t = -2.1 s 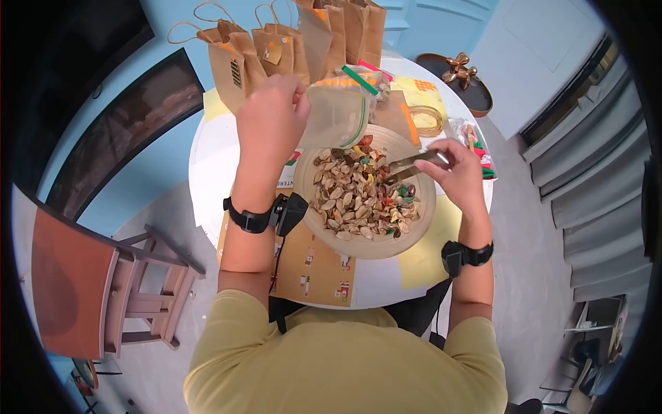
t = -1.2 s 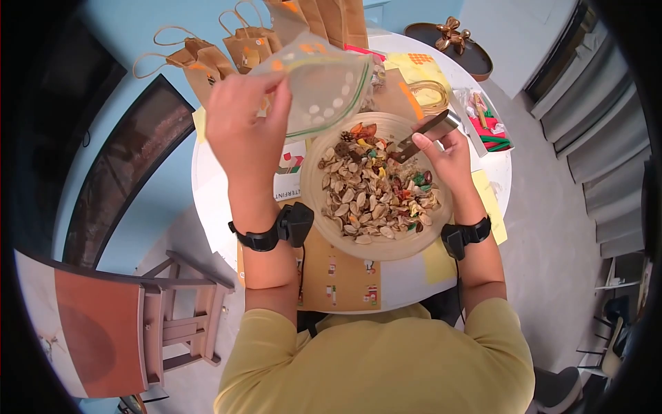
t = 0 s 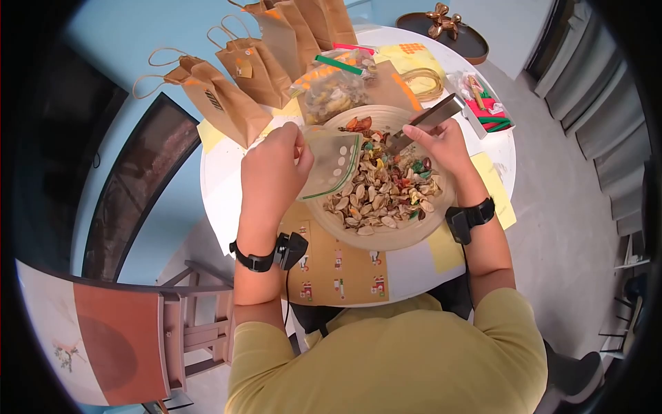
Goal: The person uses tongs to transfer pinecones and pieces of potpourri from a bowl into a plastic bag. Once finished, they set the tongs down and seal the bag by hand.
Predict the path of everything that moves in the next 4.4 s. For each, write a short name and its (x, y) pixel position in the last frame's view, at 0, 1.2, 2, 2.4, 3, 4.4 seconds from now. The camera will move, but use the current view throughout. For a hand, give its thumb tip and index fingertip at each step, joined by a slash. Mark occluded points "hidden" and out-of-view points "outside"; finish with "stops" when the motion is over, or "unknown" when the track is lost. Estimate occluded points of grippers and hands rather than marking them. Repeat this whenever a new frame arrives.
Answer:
metal tongs: (424, 123) (415, 131) (410, 133) (407, 137) (415, 135) (411, 145)
left hand: (303, 149)/(295, 148) (334, 174)/(324, 176) (328, 170)/(320, 174) stops
right hand: (405, 130)/(411, 123) (398, 130)/(398, 133) (394, 133)/(397, 134) (395, 133)/(390, 134) (397, 135)/(402, 137) (390, 155)/(390, 147)

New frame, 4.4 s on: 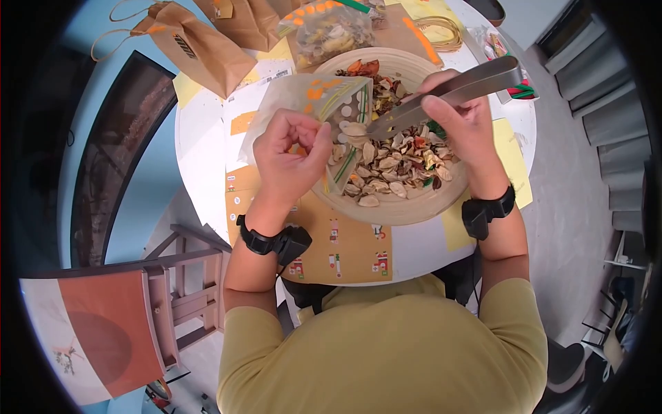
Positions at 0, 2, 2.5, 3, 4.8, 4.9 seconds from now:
right hand: (414, 108)/(414, 97) (404, 105)/(407, 101) (415, 128)/(421, 120) (414, 103)/(417, 98) (418, 132)/(424, 117) (423, 124)/(430, 112)

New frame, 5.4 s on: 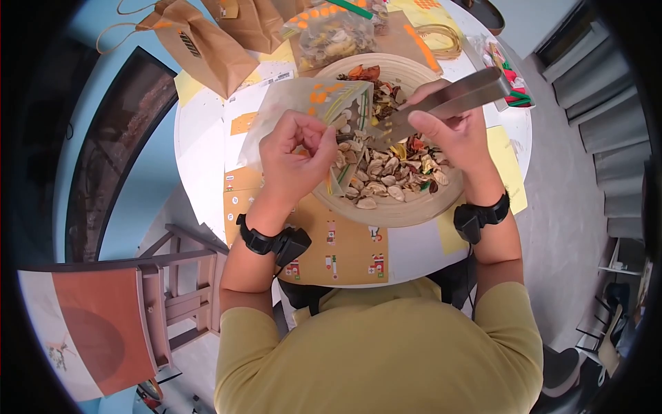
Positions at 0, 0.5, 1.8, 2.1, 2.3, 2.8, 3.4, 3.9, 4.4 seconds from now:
metal tongs: (439, 107) (442, 103) (426, 95) (443, 92) (431, 98) (429, 99) (424, 100) (436, 89) (444, 87)
yellow potpourri piece: (385, 129) (385, 129) (348, 133) (349, 130) stops
yellow potpourri piece: (397, 150) (397, 150) (397, 150) (397, 150) (397, 150) (397, 150) (388, 153) (365, 130) hidden
right hand: (407, 119)/(411, 105) (413, 117)/(415, 111) (414, 83)/(412, 84) (420, 91)/(423, 86) (410, 99)/(417, 100) (409, 101)/(414, 101) (405, 103)/(408, 100) (415, 80)/(417, 84) (425, 85)/(432, 86)

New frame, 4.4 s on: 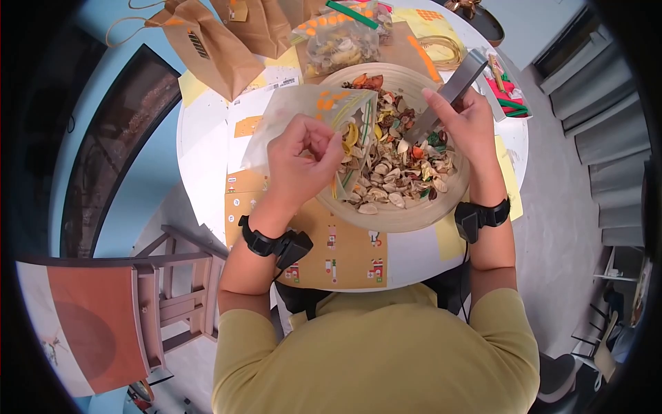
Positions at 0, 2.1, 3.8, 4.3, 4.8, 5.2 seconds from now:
metal tongs: (446, 97) (427, 125) (435, 115) (441, 114) (452, 116) (455, 100)
right hand: (427, 95)/(434, 97) (402, 144)/(409, 132) (412, 128)/(415, 120) (414, 128)/(421, 117) (429, 131)/(431, 116) (439, 97)/(442, 87)

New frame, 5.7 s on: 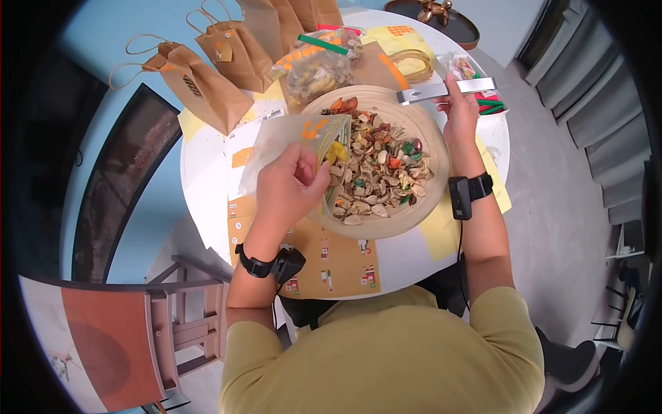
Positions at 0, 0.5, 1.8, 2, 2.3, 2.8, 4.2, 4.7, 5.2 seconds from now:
clear zip bag with green seal: (302, 148) (243, 137) (290, 132) (279, 130) (280, 128) (273, 125) (265, 125) (266, 124) (271, 124)
metal tongs: (446, 90) (444, 91) (431, 103) (425, 109) (423, 110) (319, 147) (344, 102) (358, 136) (370, 145)
small brown pinecone: hidden (325, 120) (325, 120) (325, 120) hidden hidden (314, 137) (317, 150) (317, 150)
left hand: (322, 165)/(310, 169) (212, 129)/(225, 128) (245, 134)/(260, 134) (235, 133)/(252, 127) (240, 131)/(249, 132) (236, 130)/(247, 137) (231, 131)/(242, 137) (232, 130)/(243, 135) (237, 130)/(248, 136)
right hand: (450, 75)/(446, 81) (446, 76)/(443, 84) (419, 89)/(421, 96) (412, 96)/(416, 104) (411, 99)/(419, 109) (303, 161)/(306, 145) (335, 97)/(341, 93) (353, 142)/(354, 130) (365, 158)/(357, 140)

